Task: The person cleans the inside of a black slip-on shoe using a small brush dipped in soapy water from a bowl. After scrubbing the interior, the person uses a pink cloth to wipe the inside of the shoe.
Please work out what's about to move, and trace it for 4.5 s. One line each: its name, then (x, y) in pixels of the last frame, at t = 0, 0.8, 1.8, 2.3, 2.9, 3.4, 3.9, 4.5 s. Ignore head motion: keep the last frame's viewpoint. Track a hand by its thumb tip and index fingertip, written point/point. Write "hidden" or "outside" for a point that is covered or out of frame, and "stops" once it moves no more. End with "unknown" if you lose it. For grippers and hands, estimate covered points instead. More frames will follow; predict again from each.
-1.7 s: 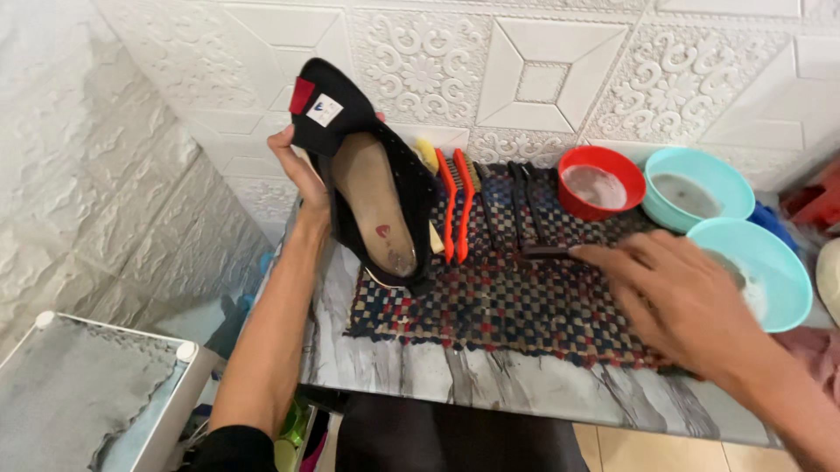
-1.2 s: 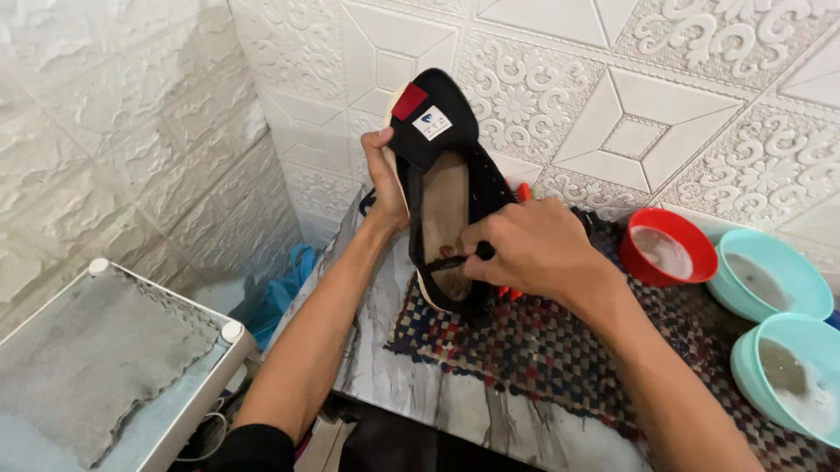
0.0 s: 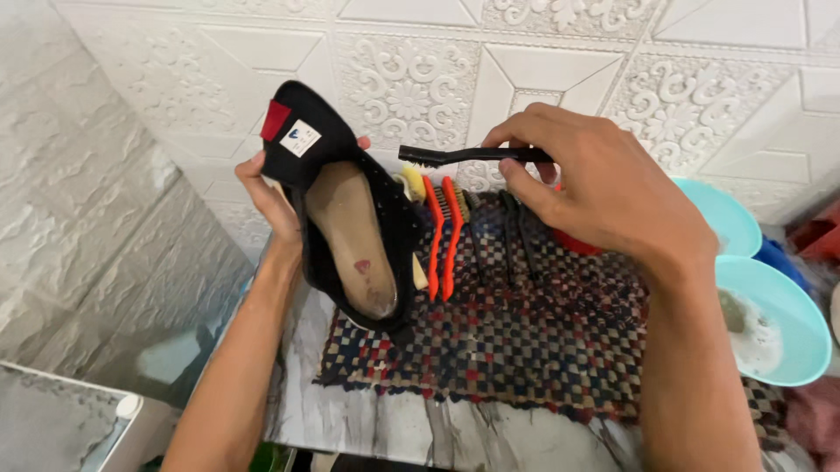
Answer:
black shoe with tan insole: (341, 207) (342, 210) (352, 208) (350, 212) (352, 206) (351, 208) (358, 200) (360, 206)
small black brush: (479, 155) (714, 235) (514, 266) (380, 237) (375, 192) (384, 262) (382, 272) (407, 280)
left hand: (261, 160)/(289, 132) (270, 159)/(304, 133) (273, 159)/(307, 128) (272, 165)/(313, 136) (272, 162)/(290, 160) (277, 158)/(305, 152) (278, 157)/(305, 138) (282, 159)/(315, 142)
right hand: (507, 173)/(493, 160) (736, 256)/(729, 236) (547, 282)/(527, 264) (390, 250)/(376, 251) (348, 222)/(383, 208) (390, 259)/(380, 272) (377, 274)/(381, 287) (417, 266)/(411, 283)

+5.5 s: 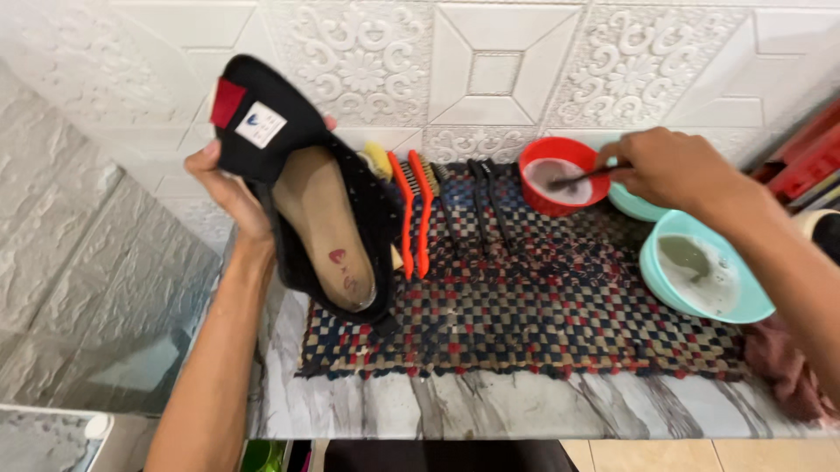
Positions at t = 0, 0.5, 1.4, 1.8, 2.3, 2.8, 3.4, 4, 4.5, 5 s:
small black brush: (593, 173) (753, 216) (394, 265) (378, 245) (395, 290) (531, 148) (617, 175) (748, 276) (409, 283) (381, 283)
left hand: (213, 150)/(250, 106) (219, 150)/(253, 116) (209, 148)/(241, 118) (210, 159)/(242, 121) (205, 152)/(248, 123) (200, 157)/(242, 111) (212, 156)/(243, 101) (203, 150)/(228, 110) (203, 155)/(255, 105) (196, 148)/(231, 136)
right hand: (613, 184)/(597, 172) (777, 230)/(768, 210) (439, 275)/(390, 263) (393, 268)/(375, 246) (418, 321)/(379, 285) (541, 162)/(532, 146) (639, 188)/(623, 177) (770, 286)/(746, 263) (452, 308)/(407, 286) (383, 296)/(373, 284)

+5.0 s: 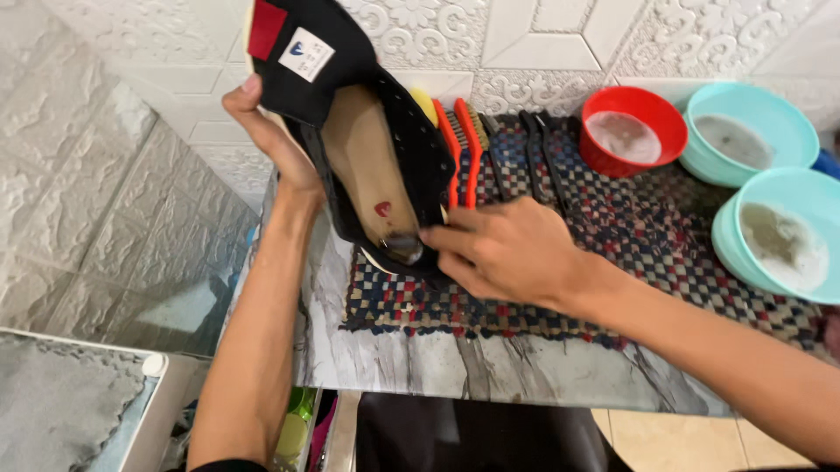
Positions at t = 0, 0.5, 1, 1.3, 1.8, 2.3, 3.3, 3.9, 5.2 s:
black shoe with tan insole: (357, 128) (363, 139) (361, 144) (363, 143) (369, 141) (371, 137) (361, 133) (367, 139) (372, 140)
small black brush: (437, 243) (428, 219) (435, 212) (434, 209) (435, 237) (439, 228) outside (576, 209) (432, 199)
left hand: (251, 85)/(287, 74) (254, 94)/(288, 65) (261, 99)/(305, 68) (263, 95)/(324, 40) (268, 95)/(307, 50) (267, 93)/(305, 53) (269, 97)/(319, 38) (264, 91)/(302, 55) (274, 91)/(311, 70)
right hand: (440, 256)/(428, 244) (440, 244)/(428, 222) (439, 242)/(432, 215) (437, 239)/(429, 214) (439, 248)/(456, 243) (456, 250)/(434, 229) outside/(835, 244) (615, 245)/(576, 206) (429, 217)/(435, 222)

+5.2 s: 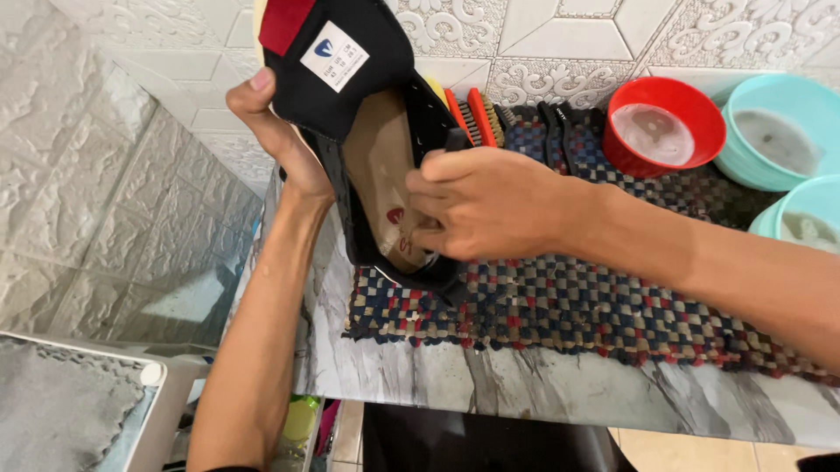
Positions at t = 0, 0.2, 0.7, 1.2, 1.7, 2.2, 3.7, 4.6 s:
black shoe with tan insole: (378, 134) (380, 135) (375, 135) (376, 133) (370, 136) (367, 130) (365, 126) (361, 133)
small black brush: (444, 197) (436, 195) (438, 216) (410, 221) (505, 168) (822, 134) (626, 183) (417, 155)
left hand: (265, 78)/(308, 53) (272, 76)/(308, 53) (260, 81)/(306, 34) (268, 75)/(322, 44) (253, 82)/(286, 73) (261, 79)/(327, 23) (249, 79)/(281, 34) (257, 83)/(299, 38)
right hand: (440, 216)/(447, 221) (429, 226)/(420, 232) (456, 252)/(417, 239) (410, 209)/(398, 240) (478, 187)/(503, 160) outside/(835, 141) (701, 206)/(642, 187) (423, 190)/(399, 206)

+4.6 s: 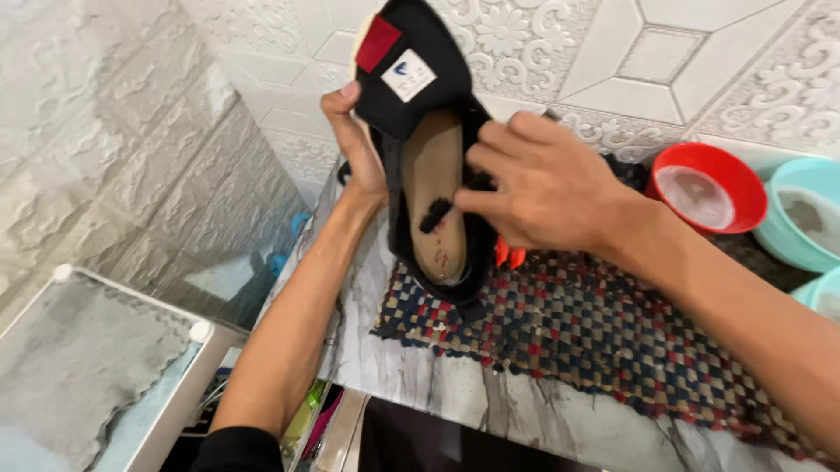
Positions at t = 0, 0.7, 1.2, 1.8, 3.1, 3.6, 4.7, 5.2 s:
black shoe with tan insole: (430, 151) (442, 157) (450, 159) (454, 154) (439, 157) (464, 161) (448, 154) (436, 148)
small black brush: (479, 177) (481, 201) (487, 242) (495, 233) outside (773, 213) outside (677, 257)
left hand: (353, 94)/(396, 63) (357, 91)/(407, 58) (364, 93)/(408, 72) (369, 90)/(411, 83) (363, 95)/(401, 95) (386, 100)/(477, 82) (374, 108)/(462, 77) (355, 87)/(390, 60)
right hand: (479, 210)/(454, 220) (476, 210)/(466, 229) (488, 260)/(468, 254) (498, 229)/(489, 232) outside (797, 226)/(782, 207) outside (689, 288)/(679, 247)

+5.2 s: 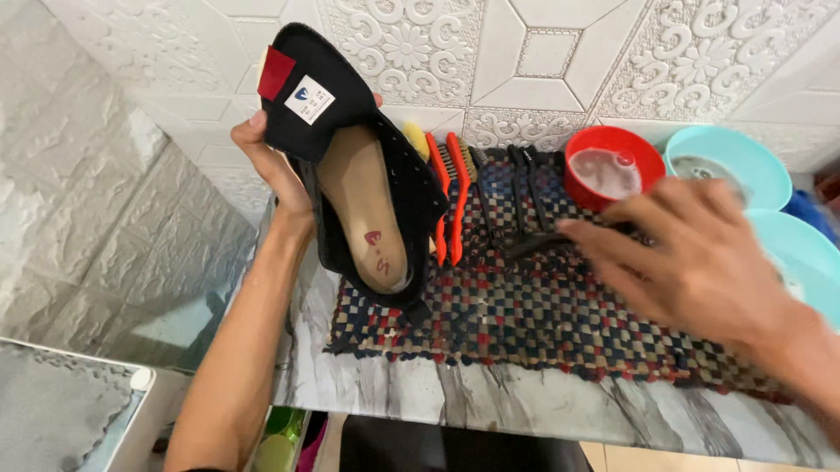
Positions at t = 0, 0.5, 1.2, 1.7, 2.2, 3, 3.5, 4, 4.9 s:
small black brush: (571, 236) (411, 260) (398, 258) (407, 254) (406, 256) (401, 190) (413, 250) (402, 229) (633, 168)
left hand: (260, 122)/(293, 93) (255, 124)/(296, 80) (262, 126)/(306, 90) (264, 123)/(314, 89) (260, 123)/(305, 92) (259, 125)/(306, 84) (261, 124)/(302, 89) (257, 120)/(294, 84) (244, 117)/(275, 96)
right hand: (587, 262)/(570, 226) (400, 269)/(404, 260) (391, 268)/(407, 268) (410, 256)/(407, 261) (409, 247)/(403, 258) (368, 216)/(391, 224) (404, 248)/(404, 251) (464, 239)/(413, 219) (654, 213)/(644, 181)

